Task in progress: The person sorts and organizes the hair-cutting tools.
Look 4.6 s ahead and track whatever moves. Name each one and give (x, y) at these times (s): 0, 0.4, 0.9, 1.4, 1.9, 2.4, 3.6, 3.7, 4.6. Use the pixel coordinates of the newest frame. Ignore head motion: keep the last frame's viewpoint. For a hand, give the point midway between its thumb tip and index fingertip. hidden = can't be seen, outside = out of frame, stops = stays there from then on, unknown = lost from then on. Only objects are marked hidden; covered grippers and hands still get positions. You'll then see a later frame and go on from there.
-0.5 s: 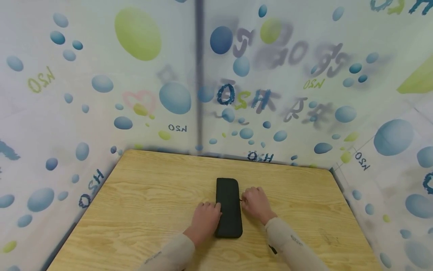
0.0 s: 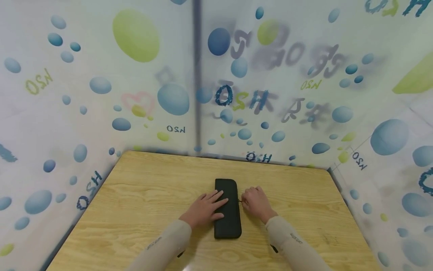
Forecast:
right hand: (240, 202) (241, 205) (242, 211) (243, 216) (243, 220) (244, 225) (249, 222) (250, 221) (252, 218)

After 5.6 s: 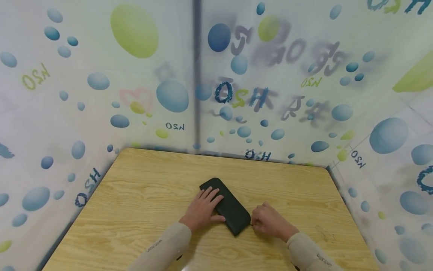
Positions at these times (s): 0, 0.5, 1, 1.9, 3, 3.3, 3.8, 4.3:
black zippered tool case: (225, 206) (226, 206) (225, 206) (225, 207) (222, 205) (223, 203) (221, 195) hidden
left hand: (221, 208) (220, 207) (221, 207) (222, 206) (236, 206) (230, 205) (225, 204) unknown
right hand: (251, 227) (248, 233) (242, 238) (243, 230) (265, 205) stops

